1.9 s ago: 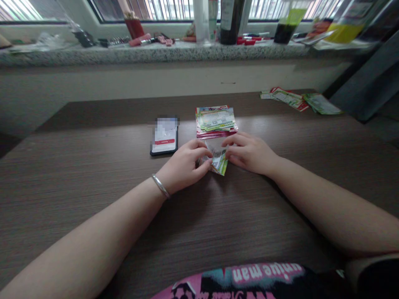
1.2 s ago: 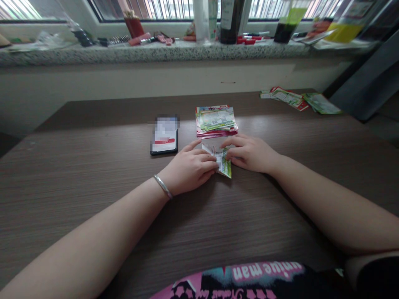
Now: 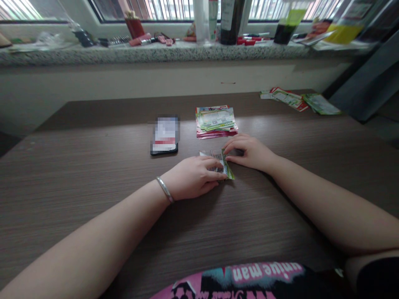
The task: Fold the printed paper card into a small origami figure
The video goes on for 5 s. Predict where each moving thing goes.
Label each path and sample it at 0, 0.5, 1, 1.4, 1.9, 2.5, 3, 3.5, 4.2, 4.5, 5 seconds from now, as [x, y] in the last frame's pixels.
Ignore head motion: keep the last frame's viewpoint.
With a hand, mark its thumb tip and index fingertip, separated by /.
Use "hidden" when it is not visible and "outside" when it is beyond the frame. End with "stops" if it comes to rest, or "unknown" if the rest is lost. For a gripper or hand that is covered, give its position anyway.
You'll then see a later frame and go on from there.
folded printed paper card: [221, 163] [221, 166] [220, 166] [218, 166] [218, 164] [218, 162] [214, 157] [214, 157] [214, 155] [212, 154] [219, 154]
left hand: [218, 183]/[228, 179] [219, 176]/[214, 173] [219, 176]/[222, 152] [220, 180]/[222, 147] [221, 181]/[222, 151] [217, 175]/[219, 145] [218, 167]/[216, 153] [219, 164]/[216, 158] [217, 160]/[216, 152] [218, 159]/[213, 152] [220, 160]/[218, 156]
right hand: [226, 159]/[225, 156] [226, 155]/[226, 156] [225, 155]/[227, 152] [224, 155]/[227, 152] [224, 154]/[228, 150] [224, 150]/[228, 146] [225, 150]/[225, 145] [218, 163]/[218, 155] [222, 157]/[217, 152] [222, 157]/[219, 154] [223, 157]/[223, 156]

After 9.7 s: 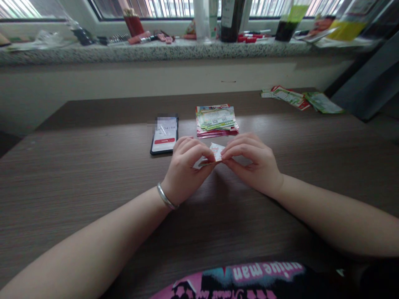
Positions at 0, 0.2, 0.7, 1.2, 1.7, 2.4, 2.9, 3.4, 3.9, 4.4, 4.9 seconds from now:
left hand: [221, 161]/[214, 163] [222, 163]/[215, 164] [220, 162]/[214, 164] [220, 162]/[214, 166] [218, 162]/[216, 165] [219, 162]/[215, 166] [220, 163]/[216, 161] [210, 158]/[213, 151] [205, 156]/[209, 145] [209, 159]/[214, 155] [213, 157]/[216, 155]
right hand: [224, 160]/[224, 162] [224, 161]/[223, 162] [225, 158]/[224, 160] [227, 156]/[225, 159] [227, 155]/[226, 157] [227, 156]/[226, 158] [229, 155]/[227, 157] [225, 154]/[226, 143] [224, 150]/[226, 148] [221, 152]/[222, 151] [222, 150]/[222, 150]

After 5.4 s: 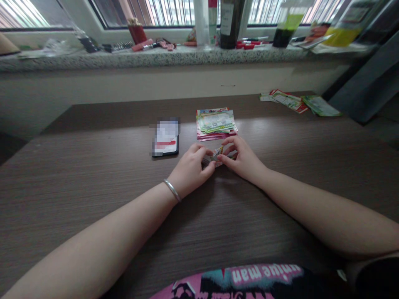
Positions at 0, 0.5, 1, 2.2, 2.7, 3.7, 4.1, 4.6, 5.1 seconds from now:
folded printed paper card: [216, 156] [216, 156] [215, 155] [215, 147] [214, 148] [216, 152] [216, 151] [217, 152] [219, 156]
left hand: [214, 163]/[213, 157] [217, 166]/[212, 155] [209, 165]/[212, 156] [209, 151]/[209, 149] [207, 155]/[210, 155] [219, 157]/[213, 155] [222, 164]/[215, 156] [220, 162]/[217, 157] [217, 162]/[215, 165]
right hand: [218, 157]/[223, 147] [221, 162]/[225, 160] [221, 160]/[217, 156] [224, 149]/[230, 146] [221, 152]/[224, 152] [217, 159]/[219, 154] [215, 160]/[220, 157] [216, 167]/[219, 158] [220, 169]/[219, 162]

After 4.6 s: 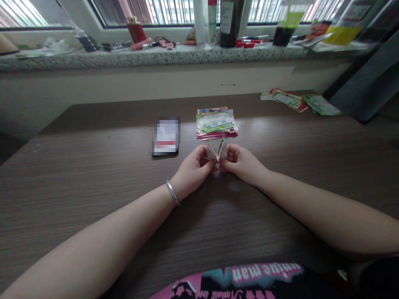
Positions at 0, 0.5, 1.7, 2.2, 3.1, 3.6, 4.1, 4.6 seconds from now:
folded printed paper card: [217, 151] [219, 155] [218, 162] [218, 165] [218, 167] [217, 168] [217, 167] [218, 164]

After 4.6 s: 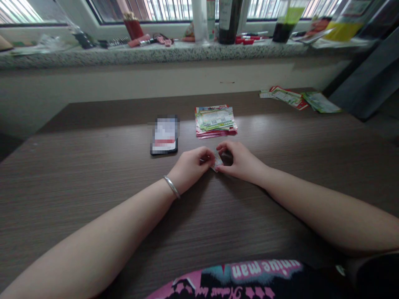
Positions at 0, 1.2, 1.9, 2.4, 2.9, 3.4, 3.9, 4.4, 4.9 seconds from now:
folded printed paper card: [217, 161] [215, 157] [215, 159] [216, 158] [215, 149] [214, 150] [215, 153] stops
left hand: [214, 163]/[214, 162] [204, 175]/[216, 166] [200, 180]/[217, 168] [199, 180]/[216, 171] [209, 174]/[218, 159] [206, 174]/[217, 159] [205, 172]/[219, 159] [203, 169]/[215, 159] [211, 169]/[216, 164]
right hand: [217, 168]/[217, 151] [221, 171]/[216, 170] [226, 171]/[216, 173] [226, 168]/[222, 168] [224, 162]/[215, 158] [221, 157]/[213, 151] [222, 151]/[214, 144] [222, 155]/[218, 151] [219, 160]/[221, 159]

